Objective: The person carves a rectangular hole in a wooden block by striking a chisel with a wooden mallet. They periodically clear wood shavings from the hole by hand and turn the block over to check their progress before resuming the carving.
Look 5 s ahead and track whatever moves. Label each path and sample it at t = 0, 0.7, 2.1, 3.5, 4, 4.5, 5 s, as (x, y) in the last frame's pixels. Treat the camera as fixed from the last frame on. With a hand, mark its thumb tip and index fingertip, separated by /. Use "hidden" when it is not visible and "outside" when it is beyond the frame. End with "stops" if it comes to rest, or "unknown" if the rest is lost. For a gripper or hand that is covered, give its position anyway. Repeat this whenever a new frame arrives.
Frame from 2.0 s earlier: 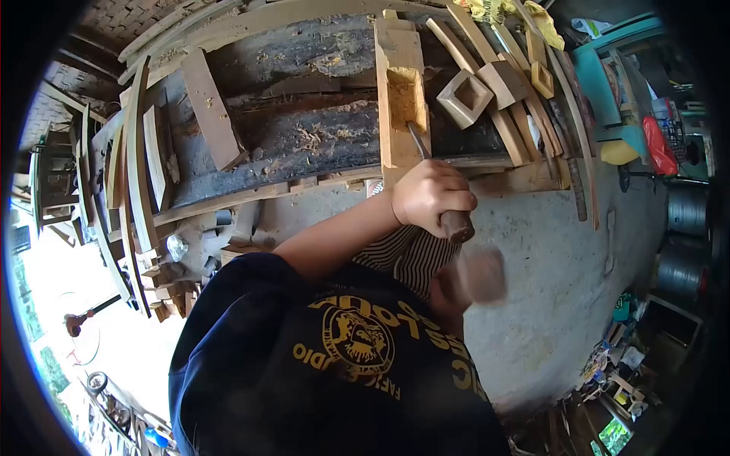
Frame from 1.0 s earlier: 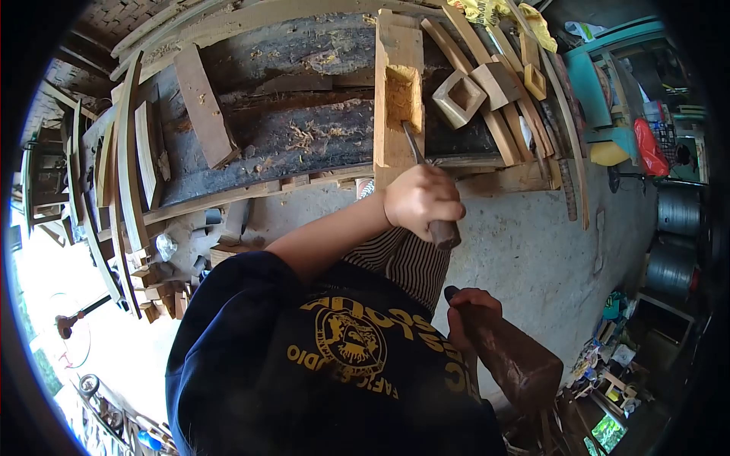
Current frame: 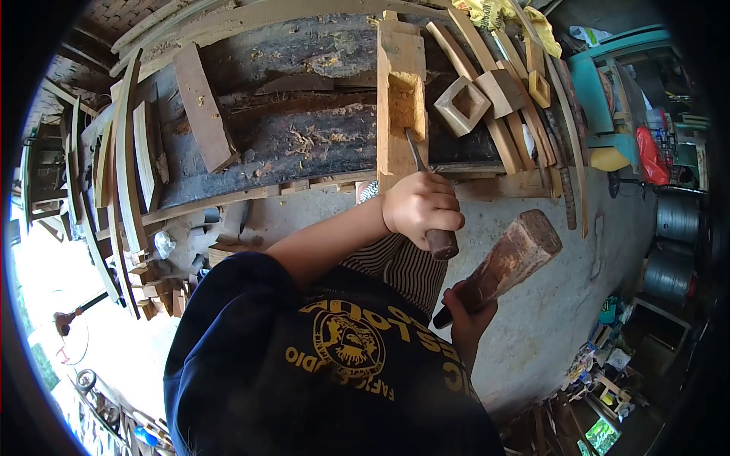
chisel with dark wooden handle: (428, 194) (422, 189) (431, 186) (453, 218) (482, 231) (491, 245) (491, 255)
dark wooden club mallet: (502, 267) (514, 265) (509, 296) (521, 299) (530, 322) (531, 326) (527, 328)
left hand: (444, 237)/(453, 223) (425, 96)/(443, 80) (434, 74)/(428, 70) (407, 120)/(408, 111) (391, 106)/(395, 85) (397, 120)/(397, 87) (425, 152)/(391, 96)
right hand: (447, 292)/(463, 284) (434, 292)/(454, 251) (423, 296)/(444, 266) (458, 321)/(474, 292) (468, 336)/(487, 308) (472, 340)/(492, 312) (472, 340)/(493, 314)

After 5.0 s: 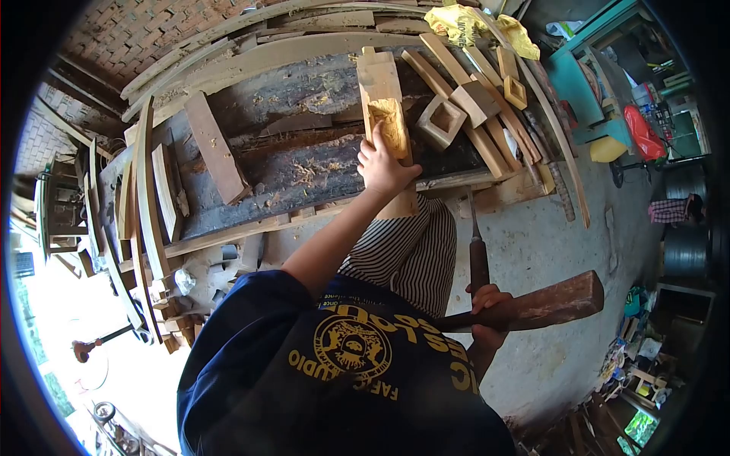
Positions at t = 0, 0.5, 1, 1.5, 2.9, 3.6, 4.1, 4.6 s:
chisel with dark wooden handle: (478, 247) (477, 249) (474, 250) (486, 254) (431, 230) (450, 202) (444, 155) (439, 128)
dark wooden club mallet: (525, 311) (524, 311) (524, 312) (530, 313) (507, 306) (533, 307) (490, 271) (514, 258)
pale wooden block with rectangular hole: (386, 129) (332, 124) (370, 131) (384, 132) stops
left hand: (411, 169)/(375, 124) (308, 122)/(334, 102) (391, 163)/(369, 140) (413, 168)/(383, 148) (394, 181)/(404, 150) (468, 226)/(475, 212) (468, 164)/(462, 145) (469, 126)/(458, 113)
right hand: (472, 330)/(489, 303) (471, 330)/(490, 301) (466, 333)/(486, 304) (477, 332)/(496, 304) (442, 325)/(451, 300) (472, 321)/(496, 290) (464, 309)/(477, 282) (491, 294)/(508, 263)

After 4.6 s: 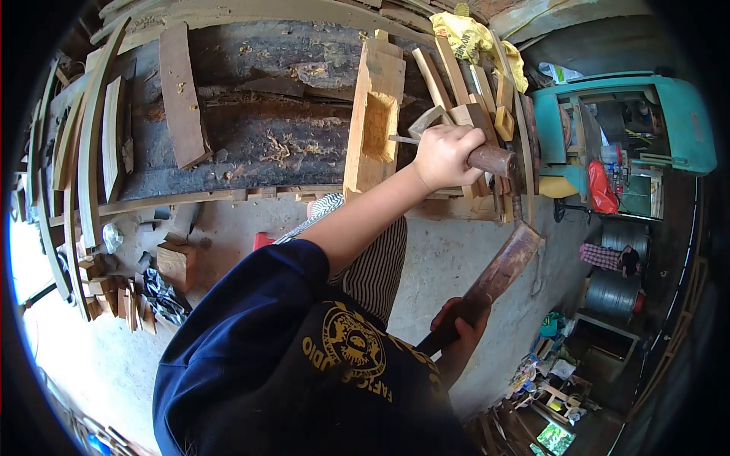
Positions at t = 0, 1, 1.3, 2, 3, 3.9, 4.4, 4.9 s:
chisel with dark wooden handle: (452, 150) (451, 143) (453, 132) (455, 131) (433, 184) (442, 227) (435, 226) (438, 233)
dark wooden club mallet: (485, 288) (593, 229) (544, 204) (597, 183) (543, 218) (516, 282) (505, 288) (502, 292)
left hand: (481, 159)/(478, 144) (479, 150)/(477, 135) (485, 135)/(480, 122) (484, 137)/(480, 122) (450, 214)/(460, 206) (440, 216)/(454, 186) (388, 139)/(386, 126) (383, 129)/(381, 122)
right hand: (461, 318)/(476, 290) (574, 261)/(588, 227) (542, 227)/(547, 203) (585, 182)/(587, 165) (556, 219)/(528, 204) (525, 298)/(528, 255) (517, 302)/(520, 263) (512, 306)/(513, 269)

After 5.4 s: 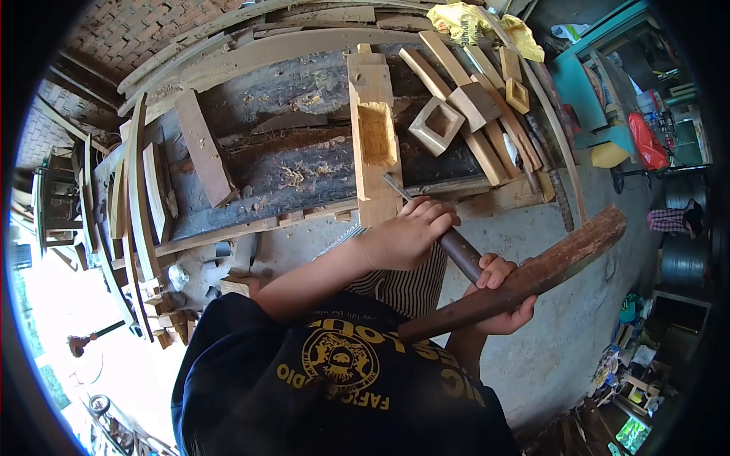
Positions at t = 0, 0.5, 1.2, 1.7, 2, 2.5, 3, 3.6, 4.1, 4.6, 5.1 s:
chisel with dark wooden handle: (443, 231) (441, 218) (439, 196) (440, 172) (439, 168) (438, 169) (432, 164) (438, 181) (437, 184) (437, 199) (429, 188)
dark wooden club mallet: (522, 284) (548, 297) (553, 295) (626, 293) (608, 258) (599, 261) (586, 253) (526, 227) (528, 226) (524, 266) (521, 262)
left hand: (430, 240)/(455, 226) (464, 242)/(470, 228) (468, 221)/(465, 201) (474, 186)/(468, 173) (477, 179)/(469, 168) (473, 185)/(467, 173) (468, 179)/(463, 167) (468, 202)/(464, 188) (465, 206)/(462, 190) (464, 226)/(460, 211) (450, 212)/(450, 196)
right hand: (537, 300)/(531, 252) (551, 318)/(532, 271) (551, 321)/(520, 293) (597, 341)/(596, 285) (590, 306)/(594, 256) (582, 300)/(600, 253) (543, 288)/(578, 238) (491, 270)/(526, 251) (493, 276)/(530, 251) (481, 291)/(516, 275) (471, 293)/(506, 273)

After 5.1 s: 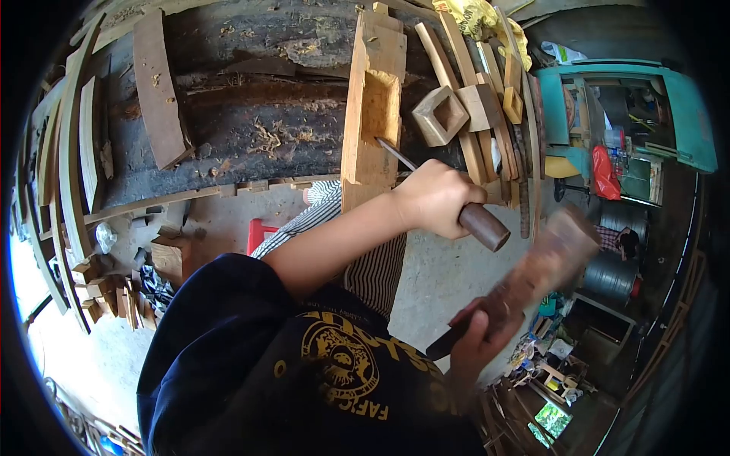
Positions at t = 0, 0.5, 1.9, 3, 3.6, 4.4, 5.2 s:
chisel with dark wooden handle: (441, 192) (460, 176) (444, 196) (445, 187) (446, 182) (435, 209) (433, 203)
dark wooden club mallet: (521, 285) (561, 305) (556, 309) (574, 346) (529, 268) (500, 285) (543, 344)
left hand: (460, 222)/(463, 206) (494, 204)/(489, 190) (471, 224)/(467, 213) (475, 216)/(467, 202) (471, 214)/(466, 197) (451, 245)/(454, 231) (448, 238)/(452, 224)
right hand: (474, 307)/(502, 290) (540, 318)/(562, 296) (523, 319)/(529, 296) (555, 362)/(532, 317) (483, 296)/(520, 276) (454, 309)/(477, 300) (498, 351)/(500, 325)

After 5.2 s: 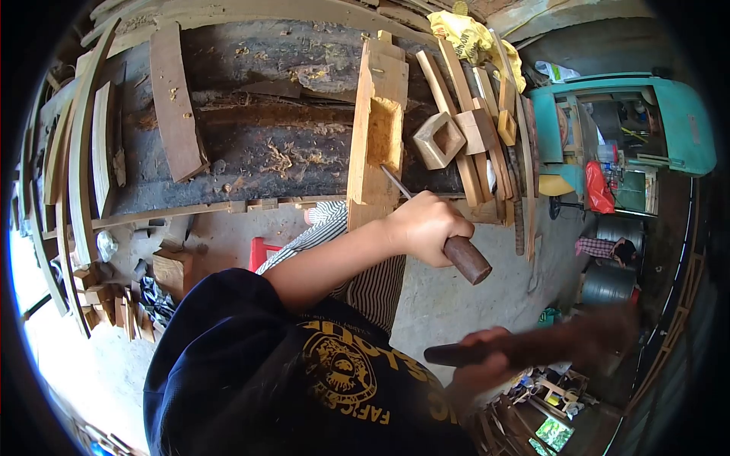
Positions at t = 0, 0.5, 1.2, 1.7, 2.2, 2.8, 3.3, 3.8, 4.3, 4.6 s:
chisel with dark wooden handle: (433, 221) (431, 218) (454, 200) (454, 210) (445, 218) (435, 220) (448, 219) (452, 195) (442, 203) (438, 203)
dark wooden club mallet: (538, 345) (526, 314) (554, 308) (561, 307) (543, 326) (493, 294) (554, 336) (564, 319) (562, 354) (514, 272)
left hand: (448, 252)/(451, 239) (445, 250)/(451, 237) (478, 225)/(479, 209) (477, 234)/(475, 221) (466, 245)/(463, 233) (449, 249)/(450, 235) (475, 248)/(472, 232) (480, 219)/(477, 208) (471, 228)/(466, 219) (463, 229)/(457, 217)
right hand: (497, 353)/(498, 330) (478, 332)/(516, 318) (526, 315)/(555, 300) (534, 319)/(561, 301) (487, 335)/(505, 316) (455, 320)/(476, 310) (519, 342)/(552, 320) (534, 329)/(560, 306) (526, 341)/(523, 319) (479, 302)/(507, 287)

